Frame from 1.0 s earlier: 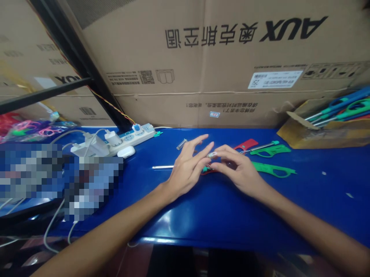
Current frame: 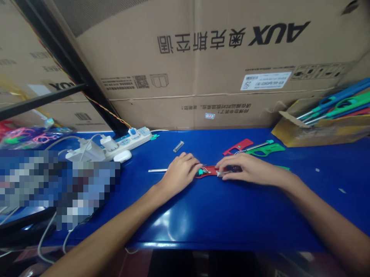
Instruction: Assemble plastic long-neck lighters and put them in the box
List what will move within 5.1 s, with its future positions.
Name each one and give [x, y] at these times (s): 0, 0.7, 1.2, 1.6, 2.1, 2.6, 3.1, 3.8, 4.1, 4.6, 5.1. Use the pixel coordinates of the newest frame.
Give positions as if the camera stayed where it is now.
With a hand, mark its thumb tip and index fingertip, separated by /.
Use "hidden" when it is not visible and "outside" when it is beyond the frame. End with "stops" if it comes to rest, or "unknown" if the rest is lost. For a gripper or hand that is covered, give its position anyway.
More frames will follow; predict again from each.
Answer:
clear lighter fuel tank: [222, 173] [223, 174] [214, 165] [213, 165] [213, 166] [212, 167] [212, 167] [212, 163] [213, 164] [213, 164] [213, 167]
left hand: [202, 164]/[201, 167] [204, 163]/[203, 167] [205, 165]/[206, 167] [205, 165]/[206, 167] [205, 165]/[207, 168] [203, 165]/[205, 168] [203, 165]/[205, 169] [204, 166]/[206, 161] [202, 179]/[201, 166] stops
right hand: [223, 178]/[219, 176] [225, 177]/[221, 176] [215, 169]/[213, 167] [215, 169]/[212, 166] [214, 169]/[212, 166] [212, 171]/[210, 169] [212, 171]/[210, 170] [214, 167]/[209, 163] [214, 165]/[209, 161] [216, 166]/[209, 163] [215, 169]/[208, 167]

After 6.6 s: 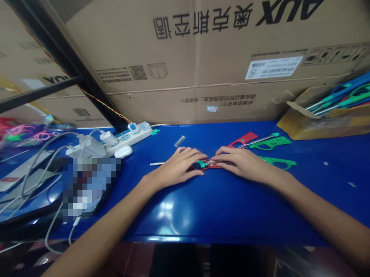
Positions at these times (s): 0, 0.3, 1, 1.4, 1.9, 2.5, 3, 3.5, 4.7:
red lighter cover half: [243, 140] [243, 140] [243, 140] [243, 140] [243, 140] [240, 139] [241, 138] [211, 155] [206, 147]
green lighter shell half: [276, 162] [276, 162] [276, 162] [276, 162] [261, 159] [273, 167] stops
left hand: [204, 175]/[210, 159] [190, 151]/[191, 143] [180, 146]/[182, 141] [183, 147]/[184, 142] [183, 145]/[184, 143] [185, 147]/[186, 144] [194, 165]/[193, 156] [190, 162]/[192, 147] [189, 149]/[194, 147]
right hand: [217, 164]/[210, 163] [218, 165]/[208, 160] [213, 171]/[202, 158] [249, 162]/[247, 153] [250, 163]/[243, 153] [247, 139]/[240, 134] [241, 140]/[242, 139] [224, 152]/[218, 149] [222, 152]/[213, 139]

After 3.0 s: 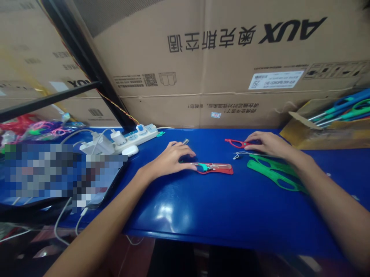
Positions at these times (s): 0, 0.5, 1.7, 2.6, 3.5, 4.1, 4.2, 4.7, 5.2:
red lighter cover half: [243, 144] [213, 157] [208, 149] [212, 163] [213, 158] [213, 162] stops
left hand: [196, 167]/[196, 159] [193, 164]/[195, 150] [192, 151]/[197, 150] [194, 165]/[194, 162] [199, 172]/[201, 162] [195, 167]/[196, 165] [195, 168]/[196, 164] stops
right hand: [243, 146]/[244, 145] [226, 156]/[220, 153] [223, 156]/[216, 144] [230, 173]/[218, 163] [229, 164]/[222, 154] [225, 168]/[221, 162] stops

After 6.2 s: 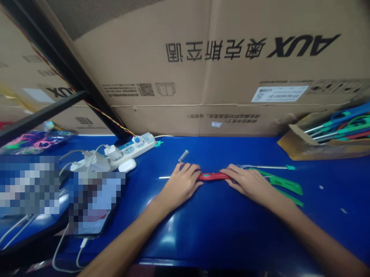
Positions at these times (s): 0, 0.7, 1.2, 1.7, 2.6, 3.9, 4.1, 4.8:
red lighter body with metal neck: [208, 178] [213, 194] [214, 196] [212, 195] [212, 200] [209, 220] [210, 225] [221, 241]
red lighter cover half: [214, 176] [221, 194] [223, 196] [227, 196] [227, 200] [216, 219] [217, 223] [226, 239]
thin screwdriver: hidden hidden hidden outside hidden [285, 217] [291, 220] [312, 234]
left hand: [203, 182]/[202, 174] [211, 189]/[211, 186] [224, 208]/[222, 186] [230, 204]/[228, 190] [232, 216]/[231, 191] [196, 228]/[198, 218] [198, 234]/[199, 221] [216, 254]/[217, 240]
right hand: [226, 179]/[221, 172] [250, 198]/[235, 180] unknown

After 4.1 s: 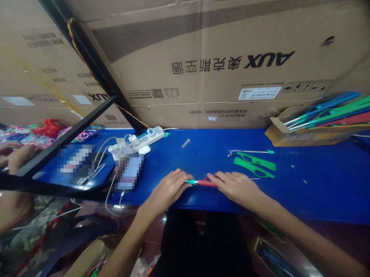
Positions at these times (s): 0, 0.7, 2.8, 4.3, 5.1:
red lighter body with metal neck: [201, 183] [206, 189] [208, 179] stops
red lighter cover half: [205, 182] [209, 188] [216, 179] stops
left hand: [192, 185]/[193, 181] [201, 193]/[204, 189] [217, 185]/[217, 175] [215, 183]/[215, 175] [215, 182]/[217, 174]
right hand: [222, 182]/[209, 175] [226, 186]/[208, 179] [307, 180]/[306, 181] [234, 174]/[227, 175] [232, 172]/[227, 173]

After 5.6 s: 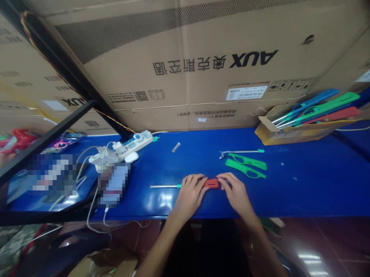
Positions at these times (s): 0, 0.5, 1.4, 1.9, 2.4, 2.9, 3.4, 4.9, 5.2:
left hand: [208, 187]/[209, 179] [208, 187]/[209, 179] [208, 188]/[209, 179] [208, 189]/[209, 179] [208, 189]/[209, 179] [208, 189]/[209, 179] [208, 189]/[209, 179] [207, 189]/[209, 178] [217, 193]/[214, 178]
right hand: [221, 178]/[216, 179] [221, 179]/[216, 180] [219, 184]/[214, 183] [245, 167]/[239, 165] [234, 161]/[228, 161] [232, 162]/[226, 160] [223, 163]/[219, 161] [220, 173]/[214, 165] [225, 177]/[218, 170]

